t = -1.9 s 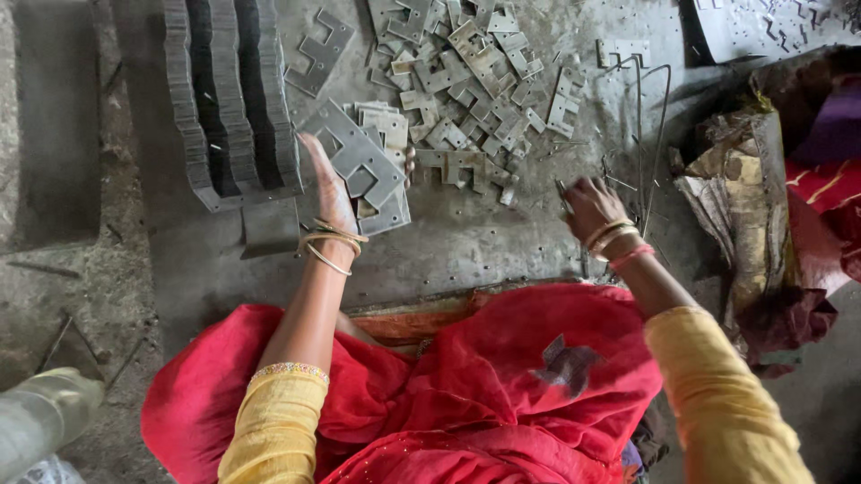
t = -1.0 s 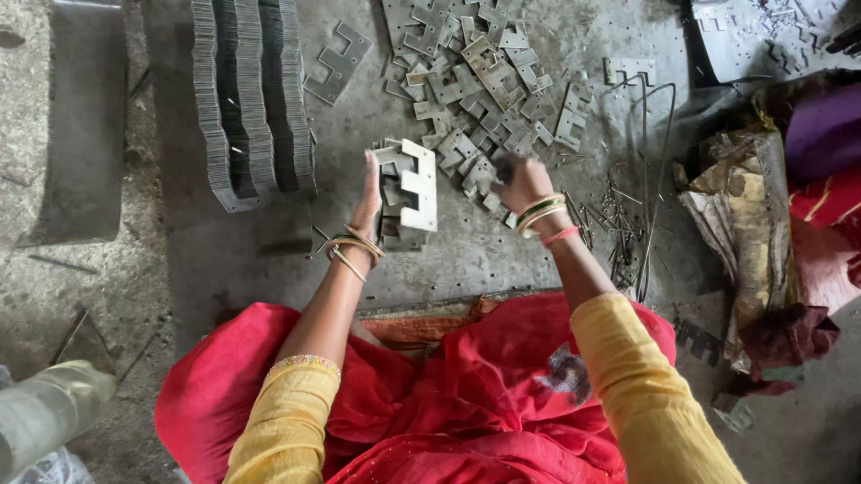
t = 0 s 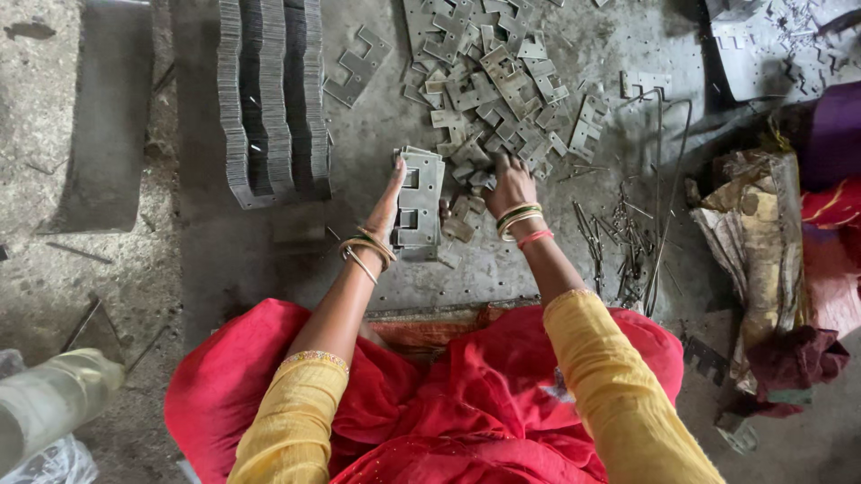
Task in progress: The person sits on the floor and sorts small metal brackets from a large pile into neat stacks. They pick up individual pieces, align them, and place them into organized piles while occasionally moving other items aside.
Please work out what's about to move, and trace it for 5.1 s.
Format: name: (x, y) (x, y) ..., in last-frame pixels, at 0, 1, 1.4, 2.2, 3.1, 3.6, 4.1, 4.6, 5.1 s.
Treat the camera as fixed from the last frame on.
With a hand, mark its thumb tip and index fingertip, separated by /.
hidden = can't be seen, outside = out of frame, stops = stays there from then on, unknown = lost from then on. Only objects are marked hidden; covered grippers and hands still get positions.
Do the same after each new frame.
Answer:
notched metal bracket: hidden hidden hidden hidden hidden hidden hidden (493, 177) (465, 175)
left hand: (396, 167)/(406, 158) (389, 155)/(431, 177) (394, 159)/(409, 158) (391, 164)/(419, 177) (395, 169)/(417, 176) (417, 185)/(419, 178) (408, 174)/(420, 174) stops
right hand: (482, 191)/(495, 157) (480, 237)/(458, 229) (474, 185)/(487, 156) (454, 162)/(474, 149) (493, 176)/(504, 150) (516, 110)/(527, 84) (546, 106)/(539, 80) (526, 189)/(505, 157) (445, 189)/(451, 163)

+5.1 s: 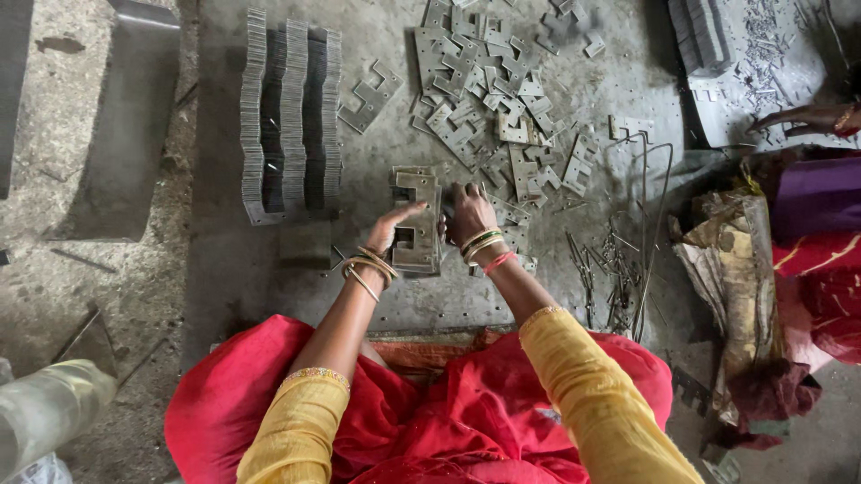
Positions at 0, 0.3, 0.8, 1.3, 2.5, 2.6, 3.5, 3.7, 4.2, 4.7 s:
notched metal bracket: (464, 202) (477, 186) (533, 228) (604, 282) stops
left hand: (408, 202)/(425, 199) (400, 195)/(414, 191) (413, 200)/(424, 195) (403, 189)/(423, 192) (412, 201)/(431, 198) (411, 199)/(431, 199) (387, 177)/(423, 188) (387, 176)/(428, 188) (387, 184)/(423, 191) (408, 192)/(423, 193)
right hand: (443, 214)/(450, 190) (491, 190)/(492, 190) (595, 251)/(603, 243) (480, 248)/(477, 218) (512, 201)/(513, 191) (512, 190)/(518, 175) (560, 226)/(580, 208) (504, 281)/(506, 219) (496, 276)/(504, 235) (495, 281)/(502, 245)

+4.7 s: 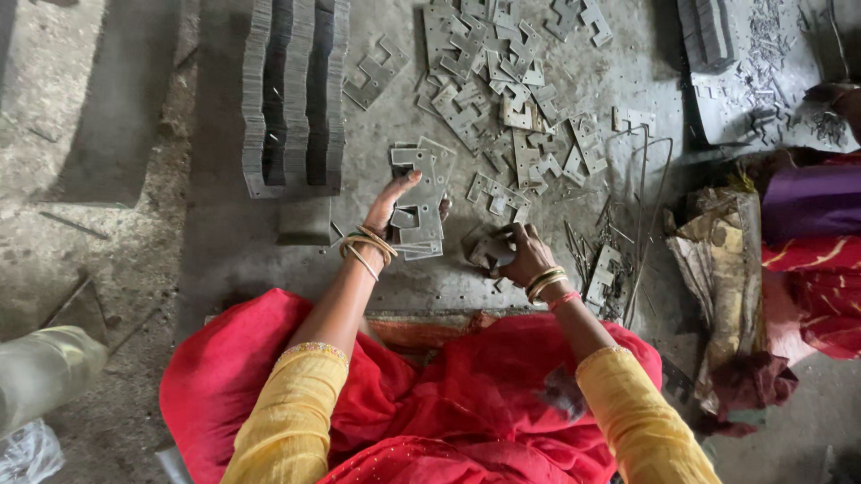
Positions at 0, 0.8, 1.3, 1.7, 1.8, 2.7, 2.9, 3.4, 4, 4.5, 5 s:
small stack of metal brackets: (420, 199) (417, 194) (413, 195) (415, 193) (416, 194) (416, 196) (415, 198) (421, 202) (438, 203) (444, 276) (406, 249)
shiny notched metal bracket: (492, 251) (482, 249) (479, 244) (476, 242) (479, 245) (471, 240) (468, 242) (512, 228) (470, 189) hidden hidden
left hand: (415, 173)/(428, 175) (397, 163)/(427, 171) (395, 160)/(426, 169) (398, 159)/(426, 171) (399, 159)/(425, 169) (399, 161)/(429, 172) (400, 163)/(428, 173) (414, 169)/(432, 174) (439, 195)/(446, 192) (422, 292)/(430, 261) (376, 186)/(370, 215)
right hand: (494, 268)/(503, 233) (478, 258)/(494, 231) (472, 265)/(499, 223) (475, 261)/(494, 236) (476, 262)/(499, 232) (457, 259)/(481, 243) (466, 254)/(483, 240) (520, 227)/(513, 217) (455, 212)/(485, 157) (431, 291)/(454, 234) (429, 277)/(446, 239)

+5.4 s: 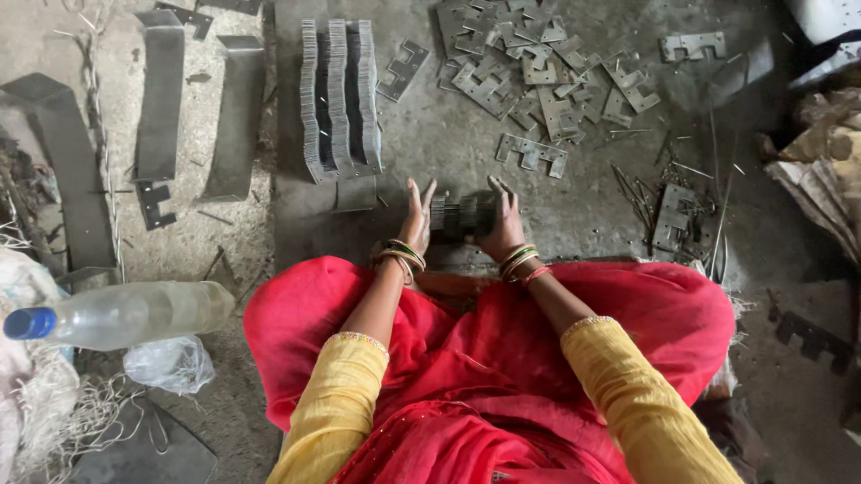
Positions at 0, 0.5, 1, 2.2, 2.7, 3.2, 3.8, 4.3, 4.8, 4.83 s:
small stack of metal brackets: (460, 215) (476, 230) (394, 185) (346, 172) (351, 166) (352, 163) (354, 156) stops
long row of stacked metal brackets: (339, 100) (339, 100) (339, 100) (339, 100) (339, 100) (339, 100) (339, 100) (339, 73) (352, 58) (352, 58)
left hand: (410, 188)/(436, 184) (446, 241)/(457, 204) (368, 195)/(373, 169) (326, 193)/(299, 133) (321, 182)/(312, 132) (307, 114)/(313, 141) (262, 42)/(273, 54) outside/(318, 3) (251, 72)/(287, 57) (265, 79)/(292, 67)
right hand: (467, 241)/(491, 181) (491, 244)/(492, 209) (416, 204)/(413, 172) (371, 188)/(382, 140) (370, 183)/(400, 130) (360, 183)/(404, 129) (383, 85)/(416, 57) (368, 28)/(399, 12) (381, 103)/(399, 69) (378, 107)/(397, 75)

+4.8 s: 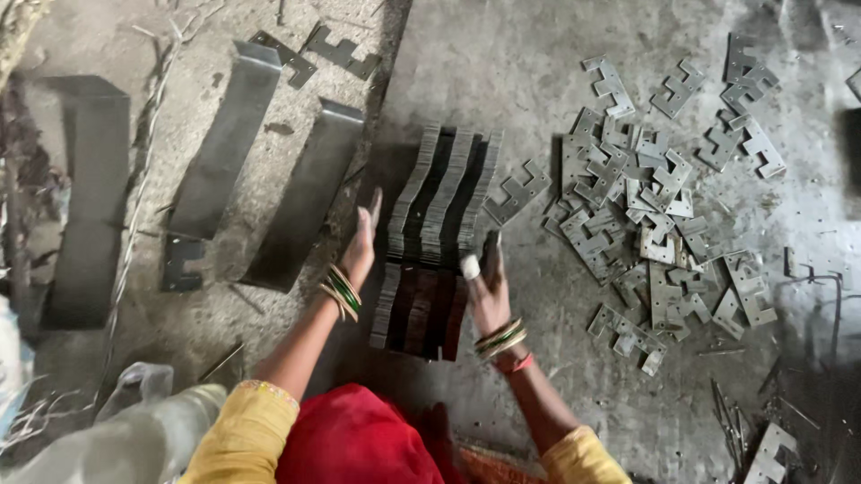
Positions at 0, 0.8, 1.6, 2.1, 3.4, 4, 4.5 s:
bent metal wire: (826, 350) hidden hidden hidden (224, 200) (293, 238) (351, 234)
straw hand broom: (10, 41) (10, 41) (10, 41) (10, 41) (10, 41) (186, 117) (63, 45)
left hand: (354, 204)/(383, 188) (431, 230)/(400, 198) (387, 266)/(350, 244) (418, 409)/(380, 380) outside (211, 271)/(196, 270) outside/(14, 236)
right hand: (472, 262)/(500, 229) (570, 342)/(594, 308) (800, 477)/(815, 456) (669, 372)/(680, 351) (279, 259)/(287, 227) (349, 339)/(338, 296) (371, 334)/(375, 277)

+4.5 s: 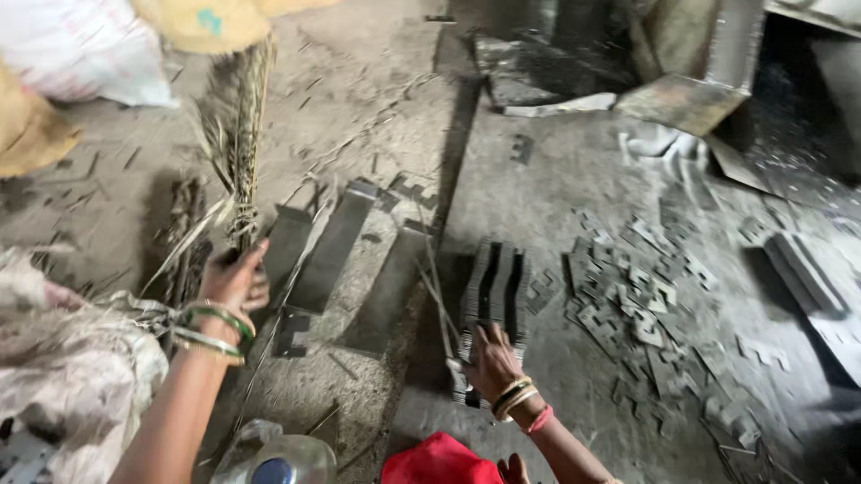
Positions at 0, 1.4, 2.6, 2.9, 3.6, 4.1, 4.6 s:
bent metal wire: (436, 296) (446, 316) stops
straw hand broom: (242, 148) outside hidden hidden hidden hidden hidden
notched metal bracket: (806, 469) (806, 469) (806, 469) (806, 469) (743, 464) hidden hidden
notched metal bracket: hidden (485, 364) (544, 338) (533, 364) stops
notched metal bracket: hidden hidden outside outside (542, 427) (531, 414) hidden
left hand: (270, 245)/(263, 256) (518, 373)/(509, 363) (553, 415)/(550, 412) (592, 436)/(594, 443) (547, 428)/(548, 426) (536, 408)/(530, 384) (534, 403)/(515, 386)
right hand: (461, 365)/(469, 320) (832, 438)/(817, 440) outside outside (703, 479)/(695, 455) outside outside

